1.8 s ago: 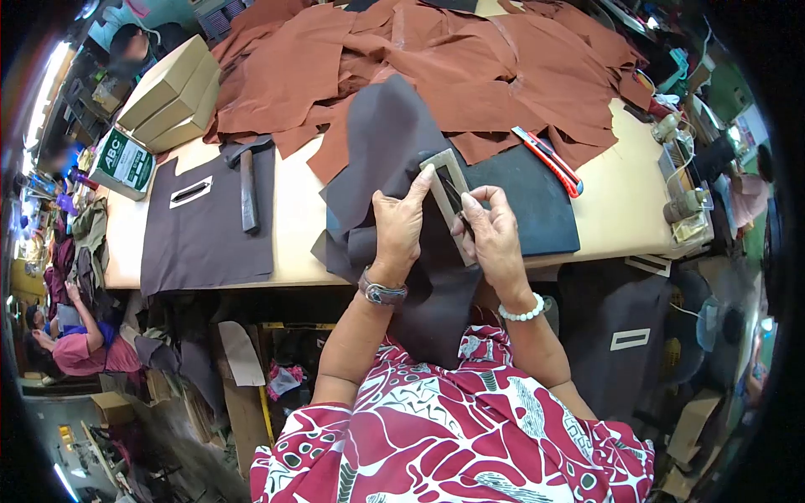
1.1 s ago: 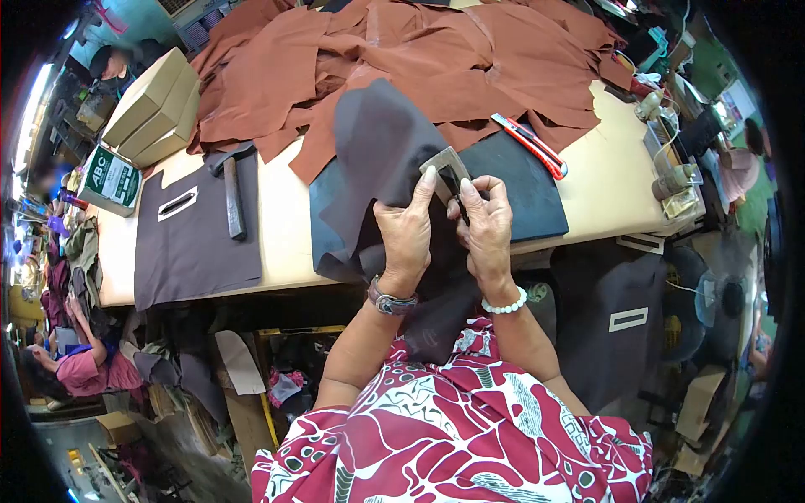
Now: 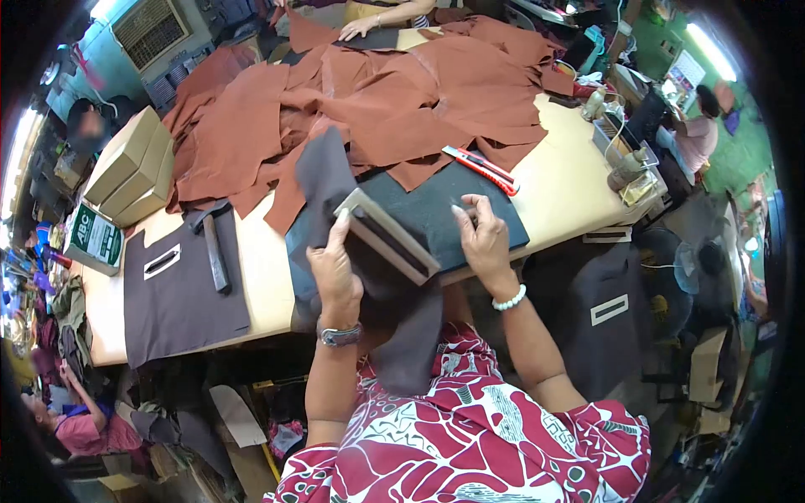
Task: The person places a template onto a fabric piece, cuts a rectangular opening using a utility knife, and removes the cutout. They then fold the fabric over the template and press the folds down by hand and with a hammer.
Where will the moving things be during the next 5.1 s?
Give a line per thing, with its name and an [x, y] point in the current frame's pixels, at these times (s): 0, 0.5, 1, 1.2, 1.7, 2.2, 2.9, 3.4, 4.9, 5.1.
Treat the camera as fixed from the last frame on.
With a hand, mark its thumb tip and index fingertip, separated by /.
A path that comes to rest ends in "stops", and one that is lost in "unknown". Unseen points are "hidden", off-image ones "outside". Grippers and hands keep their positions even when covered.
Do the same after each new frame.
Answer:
dark fabric panel with white rectangular frame: [371, 245] [377, 240] [363, 231] [359, 237] [341, 227] [344, 249] [353, 256] [364, 257] [327, 272] [296, 234]
black thread snips: [465, 211] [486, 207] stops
left hand: [342, 216]/[340, 205] [378, 222]/[370, 204] [381, 242]/[378, 224] [376, 247]/[377, 234] [325, 219]/[319, 210] [400, 291]/[398, 273] [359, 268]/[359, 260] [363, 267]/[364, 259] [322, 285]/[305, 285] [327, 261]/[292, 252]
right hand: [457, 209]/[466, 204] [411, 250]/[400, 221] [395, 236]/[392, 228] [379, 227]/[381, 224] [385, 253]/[382, 223] [408, 237]/[384, 213] [421, 252]/[408, 237] [401, 240]/[399, 205] [305, 273]/[303, 257] [249, 183]/[251, 178]

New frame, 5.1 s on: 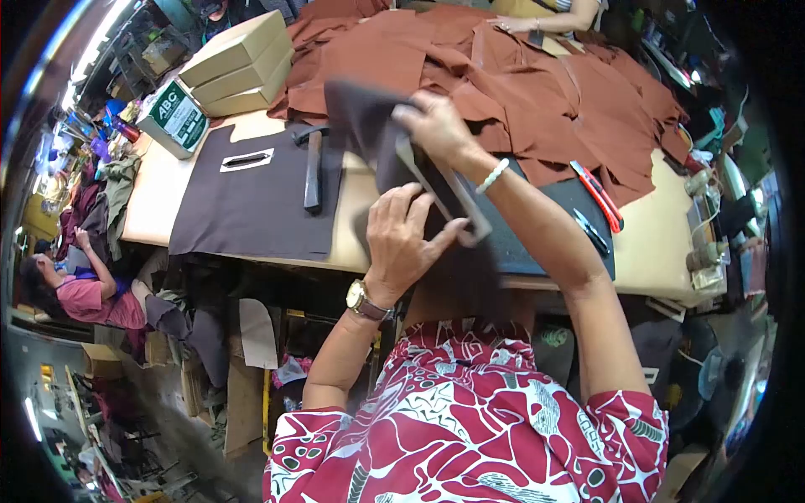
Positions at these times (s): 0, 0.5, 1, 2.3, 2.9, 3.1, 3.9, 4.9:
dark fabric panel with white rectangular frame: [425, 182] [485, 99] [503, 186] [508, 189] [499, 195] [498, 192] [495, 192] [274, 60]
left hand: [459, 221]/[430, 199] [477, 142]/[485, 124] [511, 235]/[499, 219] [481, 234]/[477, 225] [444, 233]/[439, 221] [444, 233]/[437, 220] [443, 143]/[447, 131] [171, 65]/[171, 61]
right hand: [397, 114]/[397, 111] [557, 90]/[562, 83] [609, 222]/[635, 200] [519, 228]/[533, 201] [506, 227]/[522, 196] [471, 226]/[486, 194] [478, 141]/[476, 126] outside

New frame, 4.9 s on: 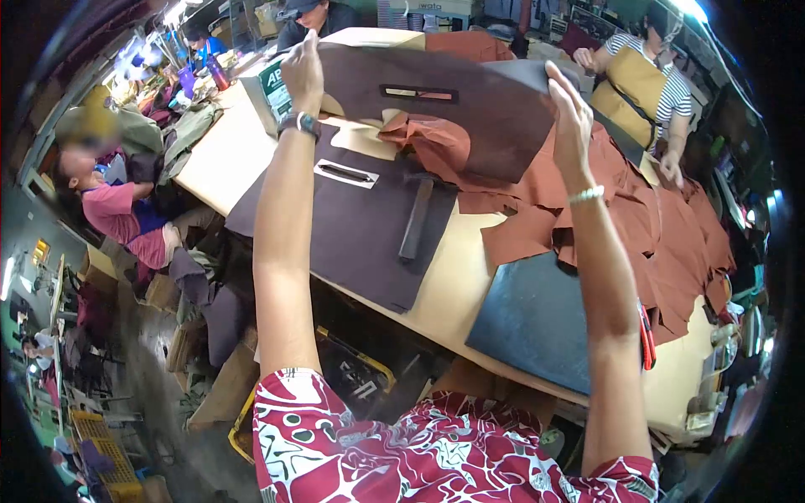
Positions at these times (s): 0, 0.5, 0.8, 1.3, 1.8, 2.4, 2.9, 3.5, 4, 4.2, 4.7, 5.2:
dark fabric panel with white rectangular frame: [434, 101] [363, 192] [353, 210] [346, 208] [347, 209] [346, 204] [356, 203] [351, 209] [343, 209] [349, 203] stops
hammer: [418, 211] [418, 211] [418, 211] [418, 211] [418, 211] [418, 211] [444, 213] [472, 172] [451, 176] [443, 179] [440, 187] [434, 198]
left hand: [316, 42]/[317, 38] [271, 202]/[259, 191] [262, 217]/[253, 208] [255, 222]/[240, 213] [382, 194]/[359, 176] [353, 179]/[343, 177] [358, 185]/[359, 173] [430, 193]/[428, 165] [442, 188]/[443, 168] [438, 171]/[435, 168] [422, 127]/[429, 146] [447, 131]/[444, 142]
right hand: [556, 84]/[547, 66] [433, 247]/[431, 220] [417, 261]/[414, 240] [402, 278]/[400, 256] [429, 258]/[419, 242] [435, 244]/[434, 237] [431, 224]/[449, 201] [466, 190]/[475, 174] [443, 195]/[459, 176] [436, 201]/[454, 182] [428, 209]/[454, 191] [427, 215]/[449, 182]

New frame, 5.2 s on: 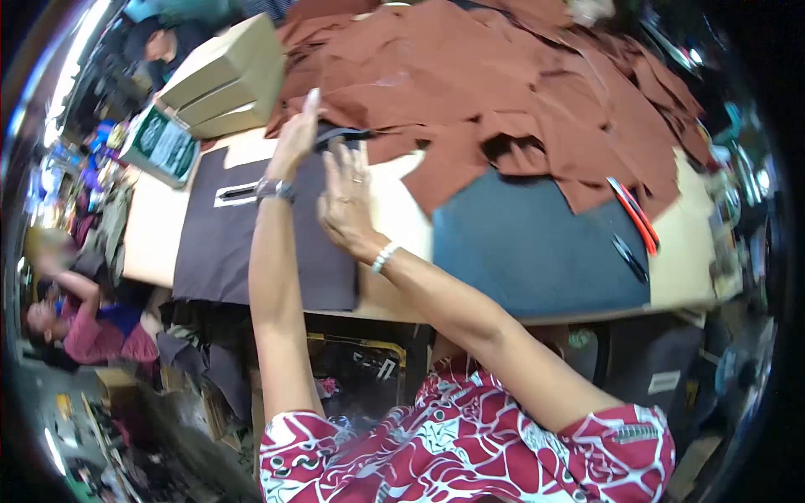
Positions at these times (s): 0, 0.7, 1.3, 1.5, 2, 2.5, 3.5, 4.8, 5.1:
dark fabric panel with white rectangular frame: [654, 380] [654, 380] [651, 391] [645, 401] [641, 401] [568, 318] [536, 316] [531, 315] [528, 313]
dark fabric panel with white rectangular frame: hidden hidden hidden hidden [697, 382] [654, 364] [655, 356] [659, 364] [652, 362]
left hand: [308, 99]/[318, 110] [575, 278]/[568, 244] [558, 277]/[552, 246] unknown
right hand: [325, 199]/[331, 153] [653, 354]/[664, 345] [657, 378]/[662, 378] [668, 425]/[672, 420] [649, 390]/[653, 384] [673, 380]/[674, 384] [688, 392]/[690, 392] [682, 386]/[688, 386] [681, 373]/[680, 373]

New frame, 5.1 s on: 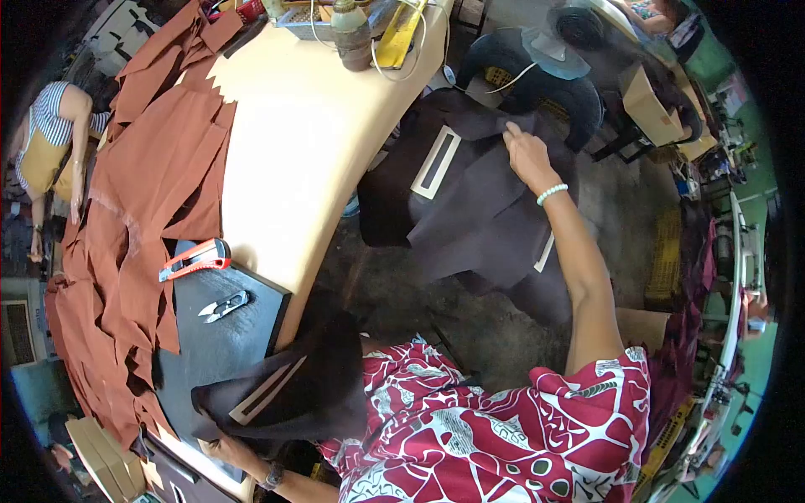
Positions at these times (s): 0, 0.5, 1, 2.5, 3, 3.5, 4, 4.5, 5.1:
black thread snips: [225, 306] [225, 306] [225, 306] [225, 306] [225, 306] [239, 296] [223, 411] [218, 349] [217, 383]
red utility knife: [196, 259] [196, 259] [196, 259] [196, 259] [196, 259] [196, 259] [196, 259] [196, 259] [166, 301]
dark fabric panel with white rectangular frame: [289, 390] [289, 395] [292, 394] [215, 421] [209, 422] [207, 419] [206, 411] [206, 411] [205, 417]
left hand: [207, 417]/[205, 415] [203, 418]/[211, 424] [205, 418]/[198, 411] [173, 399]/[131, 394] [244, 388]/[207, 375] [266, 375]/[228, 354] [282, 328]/[240, 310] [234, 388]/[187, 383] [230, 410]/[194, 413]
right hand: [510, 145]/[510, 144] [459, 89]/[463, 95] [457, 115]/[462, 101] [221, 379]/[207, 363] [225, 333]/[206, 326] [257, 288]/[241, 277] [235, 397]/[234, 388] [242, 300]/[240, 286] [187, 313]/[176, 288]

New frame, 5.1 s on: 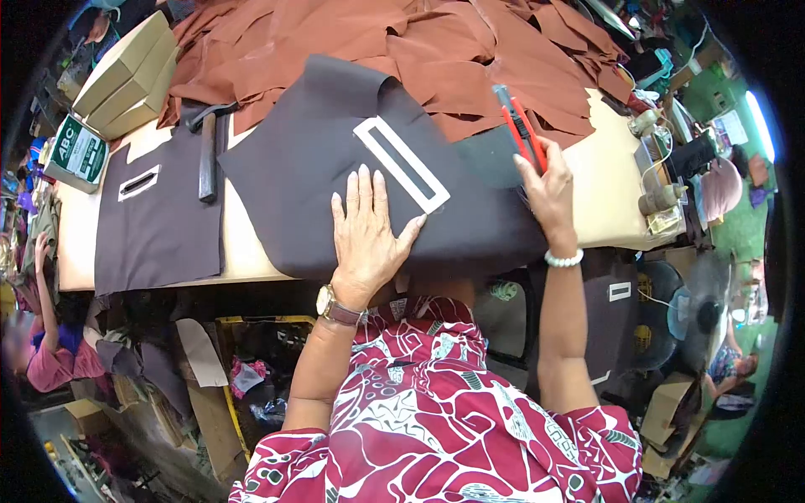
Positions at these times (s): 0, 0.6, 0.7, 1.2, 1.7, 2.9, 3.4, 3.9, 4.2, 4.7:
red utility knife: [522, 132] [499, 161] [496, 159] [490, 164] [423, 170] [390, 149] [388, 151] [425, 183] [452, 211] [528, 144]
left hand: [418, 220]/[375, 175] [269, 192]/[233, 185] [272, 197]/[255, 183] [248, 228]/[238, 216] [403, 203]/[354, 154] [409, 213]/[343, 144] [410, 212]/[343, 144] [412, 212]/[342, 145] [411, 212]/[343, 145] [266, 192]/[209, 197]
right hand: [521, 156]/[537, 142] [486, 179]/[499, 170] [484, 179]/[497, 169] [478, 184]/[494, 174] [430, 198]/[430, 152] [403, 166]/[390, 146] [400, 165]/[383, 146] [444, 201]/[423, 172] [474, 234]/[457, 200] [528, 158]/[539, 161]

